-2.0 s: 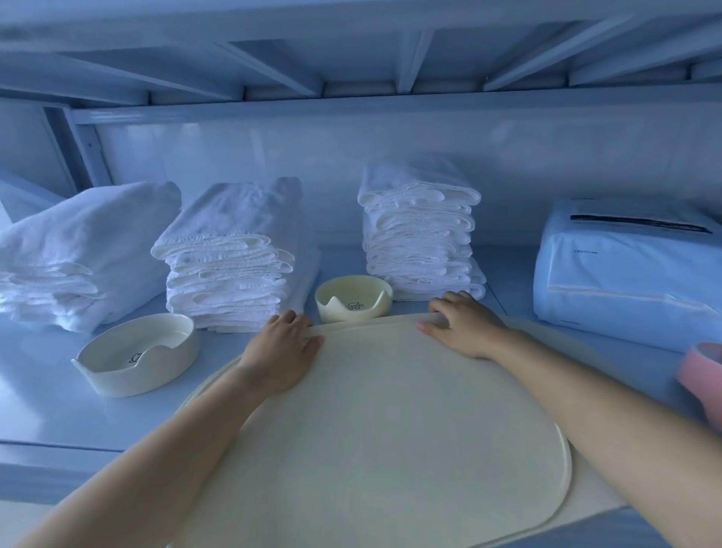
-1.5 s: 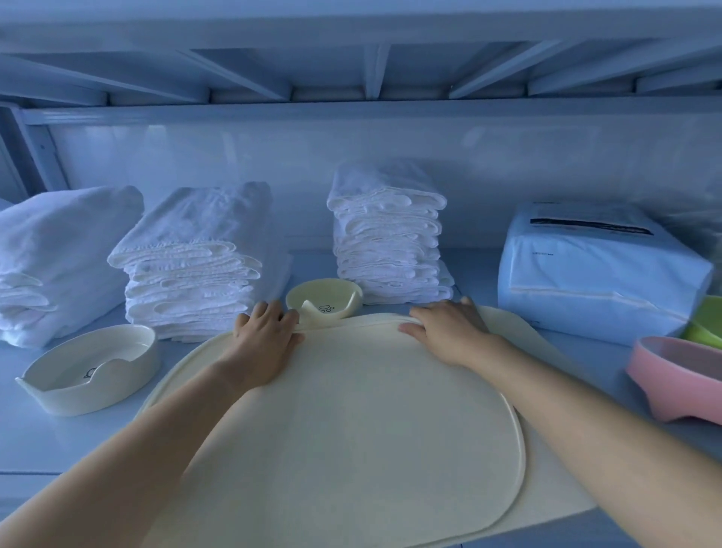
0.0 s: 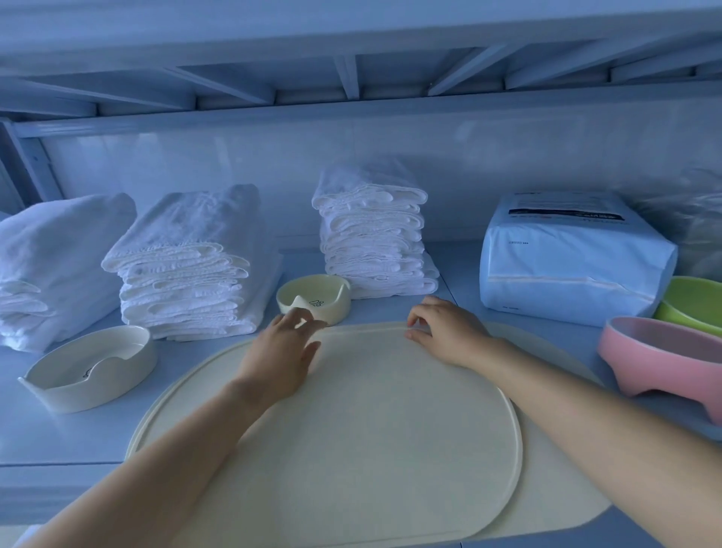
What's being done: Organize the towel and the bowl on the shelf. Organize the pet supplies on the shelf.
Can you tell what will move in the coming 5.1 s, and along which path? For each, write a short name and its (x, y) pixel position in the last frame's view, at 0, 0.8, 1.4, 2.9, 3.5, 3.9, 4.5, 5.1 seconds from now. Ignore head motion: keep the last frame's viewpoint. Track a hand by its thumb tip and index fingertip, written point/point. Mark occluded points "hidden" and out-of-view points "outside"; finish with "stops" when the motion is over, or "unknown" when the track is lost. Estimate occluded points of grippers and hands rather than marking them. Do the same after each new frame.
small cream rimmed pet mat: (327, 429) (365, 370) stops
large cream oval pet mat: (389, 429) (479, 374) stops
blue honeycare pet pad package: (575, 260) (575, 260) (575, 260) (570, 250) (530, 232) (538, 215) (538, 198) (546, 193)
left hand: (317, 340)/(327, 318) (378, 347)/(387, 326) (492, 284)/(505, 272) (514, 285)/(527, 277) (469, 233)/(484, 228) (479, 213)/(497, 205) (468, 236)/(505, 198) (487, 218)/(487, 165)
right hand: (404, 329)/(410, 322) (430, 321)/(429, 308) (547, 279)/(545, 264) (638, 290)/(624, 272) (611, 237)/(603, 224) (571, 313)/(561, 239) (595, 239)/(564, 206) (592, 206)/(604, 178)

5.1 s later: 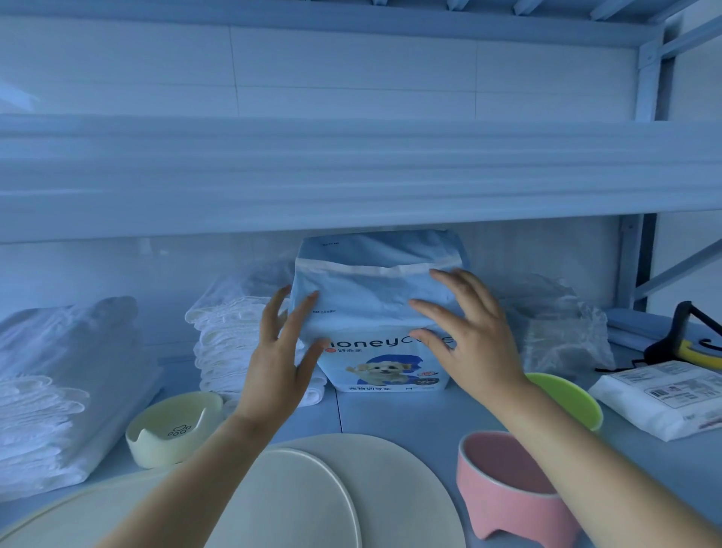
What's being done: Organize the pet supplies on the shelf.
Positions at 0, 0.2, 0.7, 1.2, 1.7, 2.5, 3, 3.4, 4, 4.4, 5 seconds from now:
pink pet bowl: (517, 486) (517, 486) (517, 486) (517, 486) (517, 486) (517, 486) (517, 486) (511, 489) (510, 485) (503, 455) (472, 417)
left hand: (327, 341)/(317, 295) (327, 350)/(319, 301) (332, 321)/(329, 277) (332, 332)/(328, 267) (338, 355)/(345, 297) (409, 393)/(407, 342) (482, 454)/(491, 463) (519, 513)/(500, 467) (503, 530)/(495, 459) (488, 474)/(479, 421) (476, 427)/(443, 427)
right hand: (413, 327)/(417, 303) (414, 333)/(416, 310) (422, 307)/(414, 275) (412, 324)/(405, 255) (408, 309)/(401, 246) (453, 361)/(444, 312) (539, 433)/(514, 403) (565, 485)/(536, 463) (570, 538)/(532, 473) (560, 491)/(533, 423) (524, 456)/(516, 398)

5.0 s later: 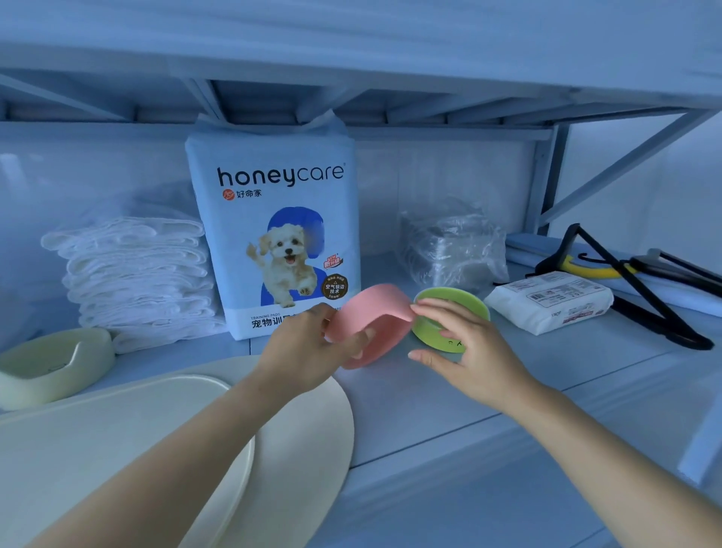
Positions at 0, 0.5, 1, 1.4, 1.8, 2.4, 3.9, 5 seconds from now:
pink pet bowl: (370, 325) (354, 323) (366, 333) (367, 348) (395, 348) (401, 347) stops
lime green pet bowl: (450, 318) (450, 318) (450, 318) (450, 318) (450, 318) (458, 316) (472, 296) (449, 310)
left hand: (367, 331)/(341, 336) (374, 315)/(338, 290) (370, 303)/(343, 328) (371, 359)/(342, 315) (399, 362)/(399, 361) (468, 313)/(458, 308) (468, 292)/(468, 265) (415, 288)/(428, 273)
right hand: (409, 352)/(409, 303) (394, 358)/(390, 318) (396, 359)/(392, 349) (402, 355)/(394, 355) (433, 339)/(420, 322) (468, 348)/(446, 310) (485, 305)/(475, 263) (491, 335)/(475, 321)

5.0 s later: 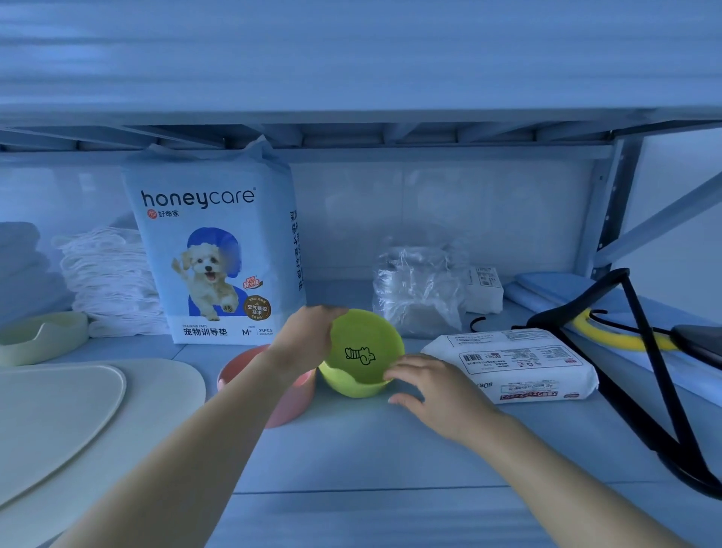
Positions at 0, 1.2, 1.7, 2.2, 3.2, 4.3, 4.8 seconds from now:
pink pet bowl: (267, 386) (258, 383) (256, 383) (247, 383) (242, 386) stops
lime green pet bowl: (361, 353) (358, 370) (352, 383) (341, 387) (351, 389) (345, 389) (345, 389)
left hand: (320, 322)/(349, 308) (299, 391)/(298, 376) (277, 401)/(281, 380) (264, 401)/(281, 379) (326, 351)/(338, 339) (419, 279)/(408, 266) (400, 279)/(394, 265)
right hand: (386, 393)/(378, 372) (354, 391)/(354, 377) (336, 411)/(340, 392) (333, 416)/(338, 399) (334, 396)/(352, 356) (450, 288)/(435, 265) (435, 287)/(421, 264)

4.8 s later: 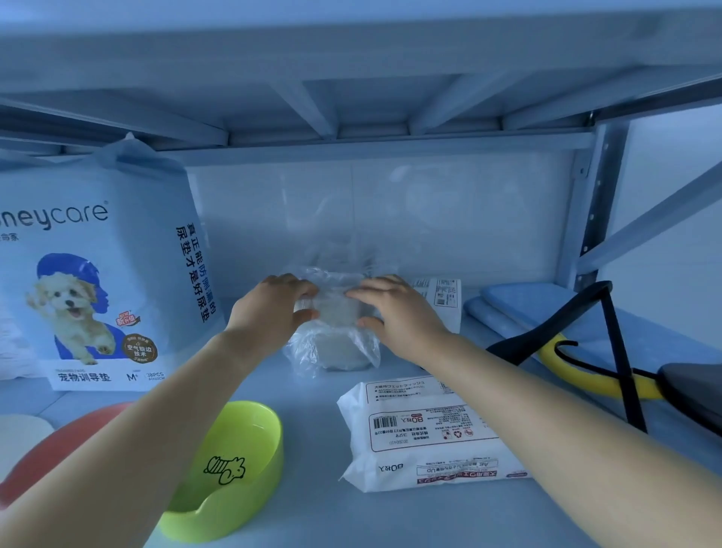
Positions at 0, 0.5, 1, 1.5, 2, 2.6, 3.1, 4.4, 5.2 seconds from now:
large white wet wipes pack: (440, 432) (440, 432) (447, 435) (409, 471) (402, 529) (424, 495) (419, 469) (407, 454) (387, 458)
left hand: (318, 308)/(315, 288) (349, 326)/(349, 284) (427, 440)/(424, 395) (387, 522)/(394, 434) outside/(377, 524) outside/(390, 514) (430, 461)/(406, 403) (374, 515)/(396, 462) (411, 343)/(421, 324)
right hand: (359, 317)/(344, 288) (416, 349)/(400, 320) (421, 391)/(409, 371) (428, 471)/(420, 439) outside/(421, 515) (446, 528)/(444, 483) (509, 512)/(493, 435) outside/(406, 456) (466, 349)/(459, 318)

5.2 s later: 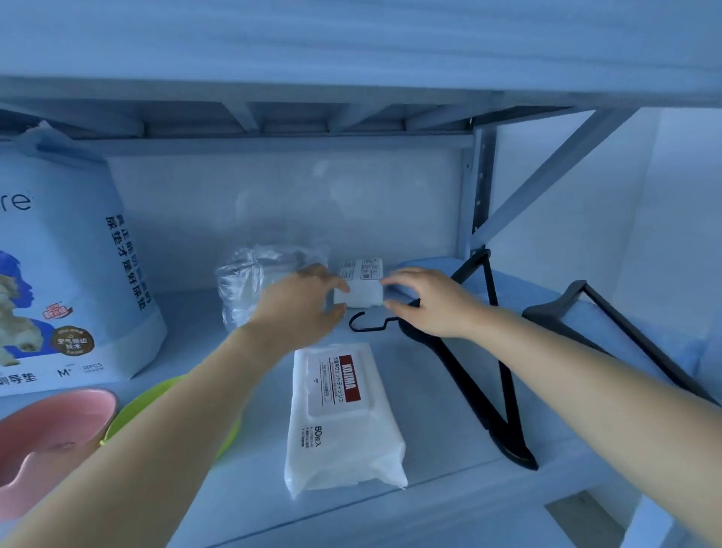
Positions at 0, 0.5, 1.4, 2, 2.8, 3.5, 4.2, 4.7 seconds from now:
small white wet wipes pack: (360, 282) (365, 279) (362, 282) (373, 273) (360, 278) (354, 276) stops
black clothes hanger: (468, 350) (468, 350) (468, 350) (468, 350) (468, 350) (468, 350) (461, 336) (435, 335)
black clothes hanger: (604, 333) (604, 333) (604, 333) (604, 333) (604, 333) (604, 333) (619, 362) (570, 370)
left hand: (342, 299)/(348, 285) (363, 255)/(366, 244) (348, 275)/(351, 253) (374, 238)/(372, 220) (361, 247)/(366, 221) (443, 284)/(449, 266) (539, 383)/(528, 350) (482, 369)/(492, 335)
right hand: (384, 301)/(378, 280) (377, 275)/(373, 262) (374, 265)/(371, 267) (388, 221)/(385, 220) (374, 255)/(375, 226) (485, 270)/(477, 257) (586, 378)/(619, 378) (565, 383)/(587, 386)

